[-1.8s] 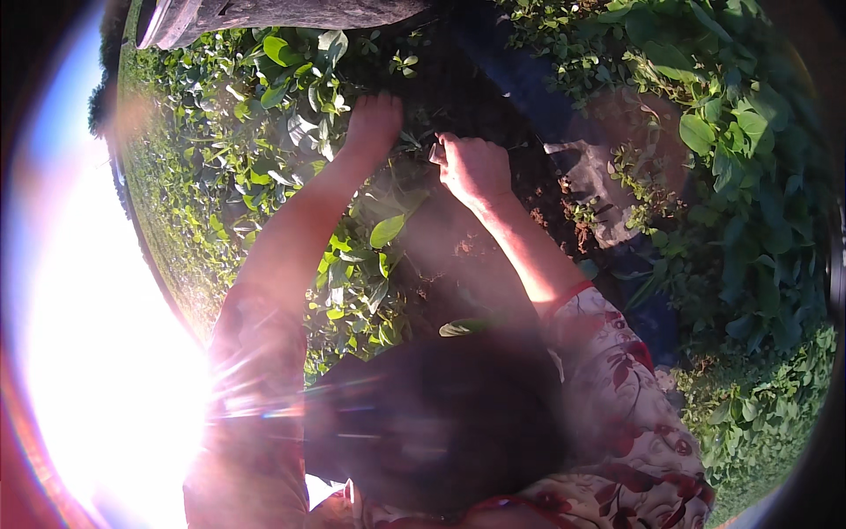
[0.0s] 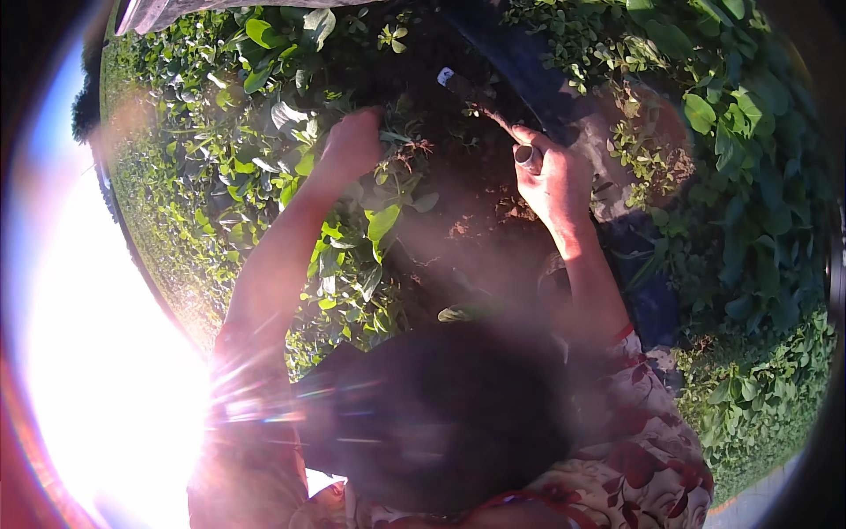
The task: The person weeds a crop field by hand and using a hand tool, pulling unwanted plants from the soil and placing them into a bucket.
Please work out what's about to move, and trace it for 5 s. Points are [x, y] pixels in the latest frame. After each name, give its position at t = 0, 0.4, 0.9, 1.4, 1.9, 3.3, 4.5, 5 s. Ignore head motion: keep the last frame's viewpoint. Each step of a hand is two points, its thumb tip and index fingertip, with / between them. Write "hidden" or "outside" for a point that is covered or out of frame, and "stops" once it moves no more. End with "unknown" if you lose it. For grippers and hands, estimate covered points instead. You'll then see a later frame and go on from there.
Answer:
small metal weeding knife: [489, 115] [487, 197] [465, 180] [453, 166] [520, 185] hidden hidden hidden
bunch of leafy weeds with roots: [397, 143] [421, 146] [430, 139] [413, 137] [416, 129] [463, 106] hidden hidden
left hand: [376, 140]/[381, 118] [395, 157]/[392, 132] [399, 143]/[403, 137] [380, 137]/[388, 125] [389, 122]/[394, 99] [463, 123]/[465, 108] [201, 291]/[196, 275] [197, 277]/[193, 261]
right hand: [521, 155]/[518, 136] [503, 212]/[499, 197] [468, 189]/[463, 175] [468, 181]/[465, 169] [529, 208]/[529, 191] [592, 273]/[603, 255] unknown

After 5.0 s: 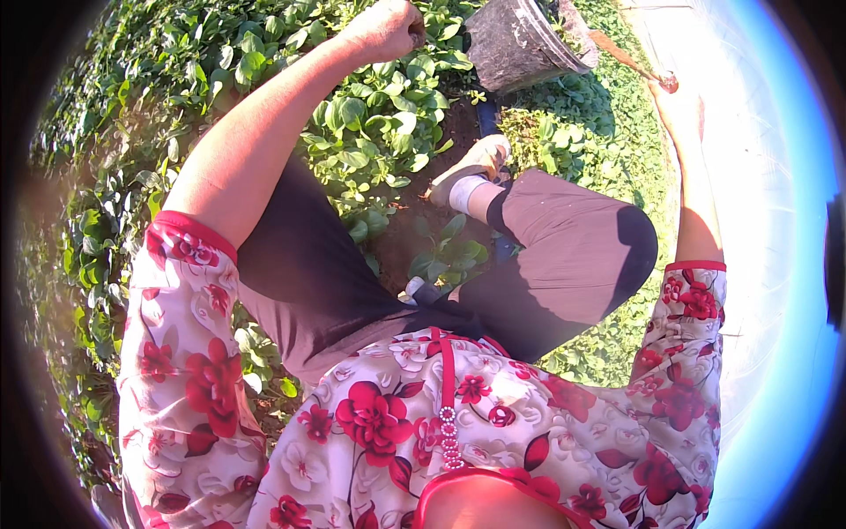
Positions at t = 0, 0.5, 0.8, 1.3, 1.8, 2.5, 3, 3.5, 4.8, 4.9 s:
small metal weeding knife: [632, 63] [518, 140] [476, 150] [459, 173] [464, 160] [434, 140] [443, 131] [469, 173] [474, 181] [481, 180]
bunch of thin-stemmed weeds with roots: hidden hidden hidden [426, 110] [415, 110] [417, 121] [412, 117] [386, 121] [470, 102] [475, 114]
left hand: [416, 39]/[415, 33] [423, 78]/[418, 67] [476, 111]/[476, 107] [415, 127]/[413, 119] [406, 123]/[400, 119] [404, 118]/[414, 96] [398, 109]/[398, 103] [373, 121]/[366, 115] [461, 105]/[456, 101] [459, 115]/[458, 113]
right hand: [651, 80]/[657, 77] [536, 153]/[539, 153] [485, 169]/[485, 169] [468, 190]/[468, 183] [470, 174]/[470, 167] [435, 150]/[434, 140] [446, 142]/[444, 132] [481, 192]/[476, 183] [483, 198]/[478, 191] [490, 199]/[484, 189]

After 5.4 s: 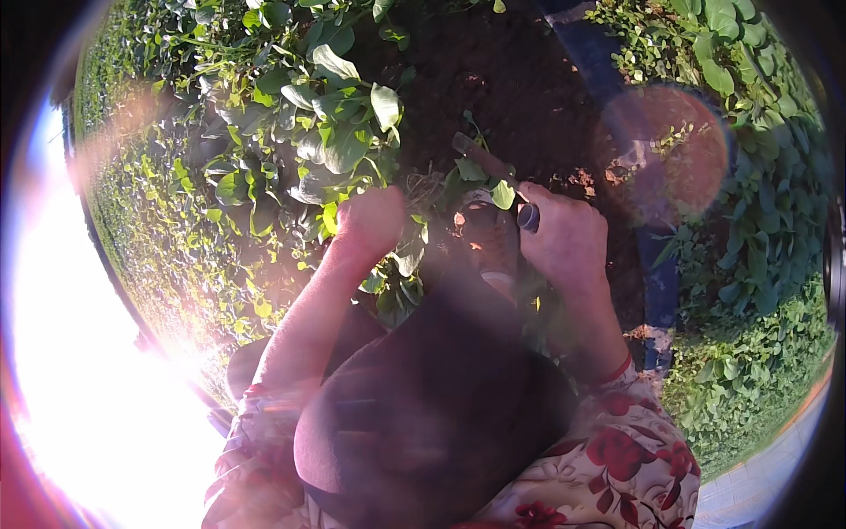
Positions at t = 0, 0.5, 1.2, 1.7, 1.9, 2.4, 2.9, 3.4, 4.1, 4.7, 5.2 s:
small metal weeding knife: [500, 172] [497, 221] [478, 204] [446, 192] [468, 203] [467, 218] [474, 197] [452, 180] [431, 202] [433, 212] [435, 219]
bunch of thin-stemmed weeds with roots: [420, 193] [445, 167] [421, 187] [412, 204] [435, 235] [441, 227] [433, 231] [433, 223] [402, 238] [393, 265] [430, 256]
left hand: [392, 212]/[391, 206] [420, 175]/[413, 167] [396, 172]/[390, 158] [388, 183]/[388, 171] [411, 232]/[410, 218] [416, 229]/[413, 215] [414, 229]/[407, 208] [411, 220]/[396, 203] [392, 228]/[386, 220] [383, 261]/[375, 244] [419, 257]/[410, 241]
right hand: [530, 216]/[523, 190] [521, 257]/[518, 233] [487, 214]/[477, 192] [452, 202]/[449, 184] [490, 234]/[493, 222] [481, 231]/[479, 224] [486, 199]/[474, 191] [457, 188]/[452, 185] [443, 215]/[443, 212] [464, 233]/[459, 225] [458, 239]/[459, 235]

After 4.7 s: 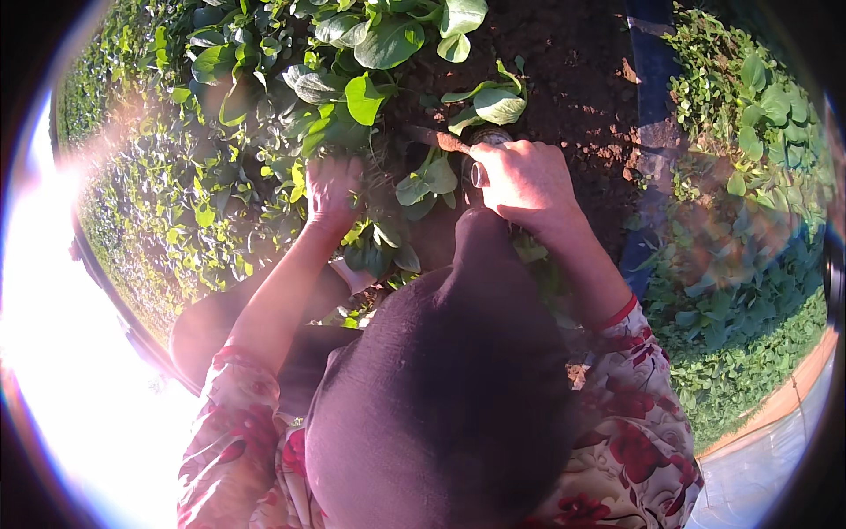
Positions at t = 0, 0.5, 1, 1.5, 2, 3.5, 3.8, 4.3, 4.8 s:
small metal weeding knife: [452, 145] [448, 155] [456, 149] [452, 154] [446, 157] [445, 159] [436, 171] [425, 164] [425, 162]
bunch of thin-stemmed weeds with roots: [371, 193] [415, 194] [425, 173] [431, 223] [433, 182] [435, 211] [434, 215] [425, 213] [434, 218]
left hand: [360, 187]/[358, 165] [402, 192]/[397, 172] [403, 172]/[395, 156] [418, 227]/[416, 215] [425, 178]/[413, 143] [422, 215]/[417, 202] [418, 219]/[411, 195] [409, 200]/[404, 198] [421, 222]/[415, 201]
right hand: [481, 179]/[477, 169] [468, 183]/[469, 179] [466, 158]/[463, 155] [481, 183]/[460, 157] [463, 165]/[466, 164] [473, 171]/[469, 164] [464, 180]/[461, 172] [444, 176]/[439, 171] [459, 183]/[445, 168]

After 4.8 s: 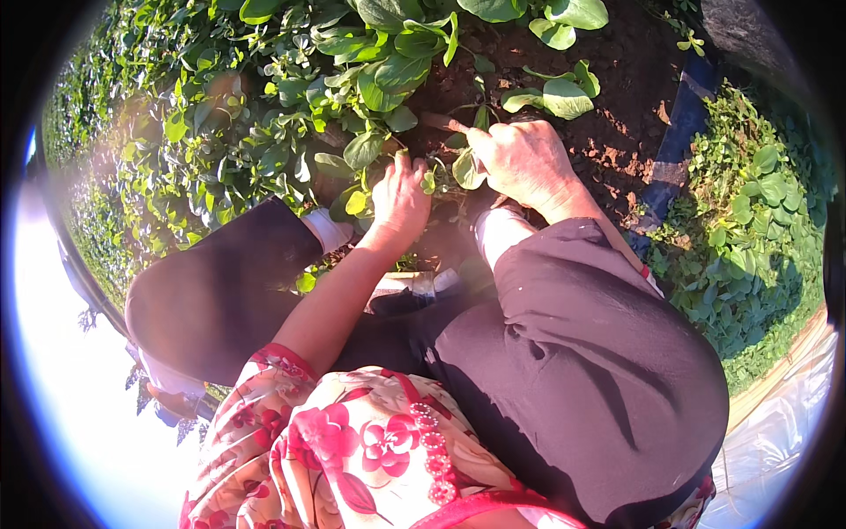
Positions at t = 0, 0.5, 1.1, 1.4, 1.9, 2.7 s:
small metal weeding knife: [457, 127] [457, 114] [455, 115] [488, 134] [473, 151] [498, 124]
bunch of thin-stemmed weeds with roots: [435, 185] [412, 172] [402, 169] [430, 210] [437, 206] [417, 171]
left hand: [421, 186]/[419, 163] [398, 156]/[395, 134] [408, 149]/[398, 134] [411, 221]/[415, 197] [421, 199]/[417, 181] [401, 179]/[398, 136]
right hand: [486, 159]/[476, 140] [479, 138]/[477, 137] [474, 137]/[475, 137] [509, 160]/[502, 148] [503, 173]/[503, 168] [536, 163]/[524, 144]

